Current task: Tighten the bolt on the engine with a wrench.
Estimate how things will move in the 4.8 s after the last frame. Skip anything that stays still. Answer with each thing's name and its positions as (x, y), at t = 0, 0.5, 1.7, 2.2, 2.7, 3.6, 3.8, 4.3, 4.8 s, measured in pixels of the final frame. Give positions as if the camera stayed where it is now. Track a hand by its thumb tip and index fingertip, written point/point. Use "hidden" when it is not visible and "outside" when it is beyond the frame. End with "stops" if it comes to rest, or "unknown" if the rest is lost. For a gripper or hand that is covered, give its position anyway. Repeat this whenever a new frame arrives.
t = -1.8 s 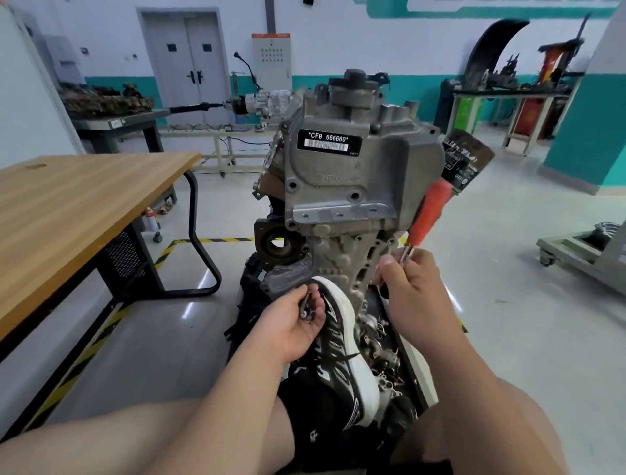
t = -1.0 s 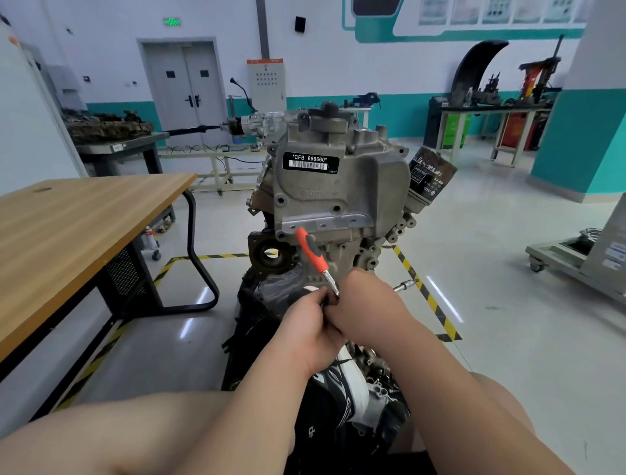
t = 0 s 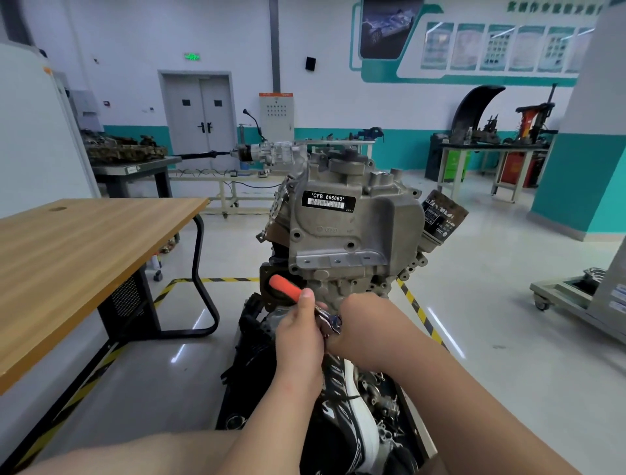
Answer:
ratchet wrench with red handle: (313, 307) (290, 279) (302, 193) (302, 192) (302, 196) (302, 195) (302, 196) (303, 192) (370, 173)
left hand: (308, 288)/(328, 308) (281, 247)/(287, 243) (299, 172)/(310, 198) (299, 172)/(312, 198) (298, 174)/(312, 198) (298, 176)/(312, 199) (299, 175)/(313, 198) (301, 168)/(314, 195) (338, 150)/(337, 190)
right hand: (326, 329)/(349, 333) (339, 325)/(341, 318) (318, 160)/(317, 159) (326, 145)/(327, 146) (334, 150)/(328, 152) (326, 150)/(323, 149) (328, 150)/(326, 148) (311, 229)/(319, 197) (345, 196)/(343, 199)

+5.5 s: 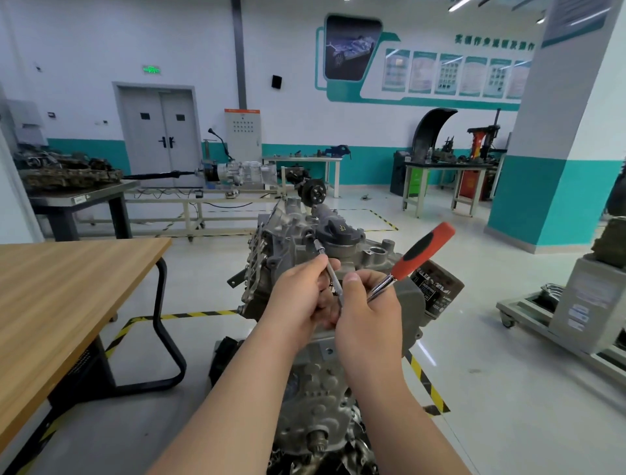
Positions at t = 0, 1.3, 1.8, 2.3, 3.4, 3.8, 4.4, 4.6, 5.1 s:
ratchet wrench with red handle: (390, 279) (382, 262) (334, 231) (383, 290) (373, 298) (309, 232) (380, 291) (382, 271) (330, 219)
left hand: (324, 255)/(342, 265) (316, 245)/(333, 254) (318, 241)/(333, 250) (321, 248)/(321, 285) (315, 247)/(311, 289) (319, 249)/(330, 257) (316, 256)/(312, 296) (318, 249)/(312, 288) (321, 244)/(335, 259)
right hand: (349, 272)/(341, 279) (328, 264)/(332, 285) (321, 263)/(333, 259) (332, 261)/(305, 269) (324, 259)/(299, 267) (323, 263)/(326, 252) (325, 266)/(308, 276) (329, 253)/(305, 280) (313, 245)/(324, 250)

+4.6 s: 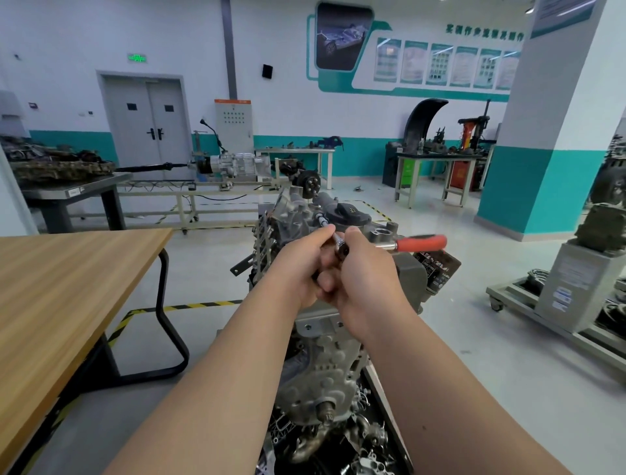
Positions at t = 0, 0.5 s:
ratchet wrench with red handle: (392, 246) (343, 200)
left hand: (331, 229)/(329, 263) (333, 225)/(346, 238)
right hand: (344, 230)/(325, 254) (330, 224)/(340, 228)

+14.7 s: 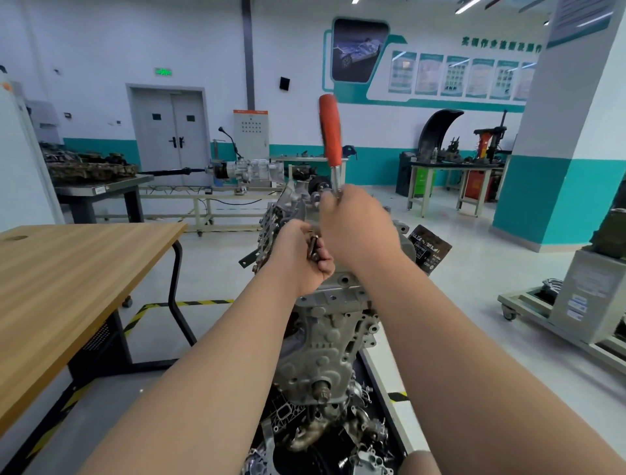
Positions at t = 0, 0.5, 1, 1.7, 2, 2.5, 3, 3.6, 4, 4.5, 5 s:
ratchet wrench with red handle: (335, 171) (450, 354) (424, 354) (351, 387) (369, 379) (396, 379) (430, 396) (429, 395) (432, 394) (431, 419) (418, 412)
handful of metal bolts: hidden (328, 368) (334, 379) (342, 393) (346, 399) (350, 413) (340, 424) (340, 418) (340, 419) hidden hidden
small metal bolt: hidden hidden hidden hidden hidden hidden (345, 405) (345, 400) (347, 400) (359, 372) (363, 352)
right hand: (327, 187)/(329, 210) (434, 359)/(427, 367) (407, 374)/(394, 377) (346, 387)/(340, 372) (361, 386)/(362, 392) (387, 380)/(384, 398) (427, 388)/(421, 405) (425, 387)/(421, 404) (428, 387)/(420, 407) (405, 432)/(403, 430) (389, 414)/(382, 413)

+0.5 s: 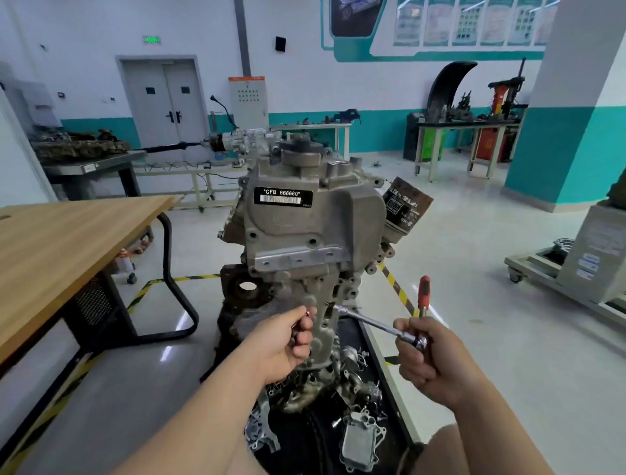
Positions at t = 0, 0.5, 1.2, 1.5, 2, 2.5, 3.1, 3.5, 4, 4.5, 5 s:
ratchet wrench with red handle: (423, 315) (401, 317) (325, 353) (344, 344) (373, 343) (407, 359) (406, 358) (409, 358) (410, 382) (398, 375) (394, 368)
handful of metal bolts: (294, 334) (308, 345) (317, 359) (321, 364) (324, 378) (317, 389) (317, 383) (318, 384) hidden hidden hidden
small metal bolt: hidden hidden hidden hidden hidden (322, 370) (323, 366) (326, 365) (338, 338) (344, 318) (344, 319)
left hand: (306, 310)/(315, 313) (309, 330)/(325, 326) (323, 338)/(336, 338) (329, 343)/(334, 344) (340, 351)/(335, 362) (321, 366)/(325, 376) (322, 363)/(326, 370) (322, 363)/(327, 368) (337, 334)/(336, 339) (343, 320)/(346, 323) (342, 320)/(345, 320)
right hand: (405, 321)/(396, 330) (384, 338)/(368, 342) (318, 353)/(315, 338) (336, 351)/(336, 357) (363, 344)/(360, 363) (405, 351)/(396, 368) (403, 350)/(396, 368) (406, 351)/(395, 371) (383, 395)/(380, 393) (368, 378)/(361, 377) (366, 369)/(365, 369)

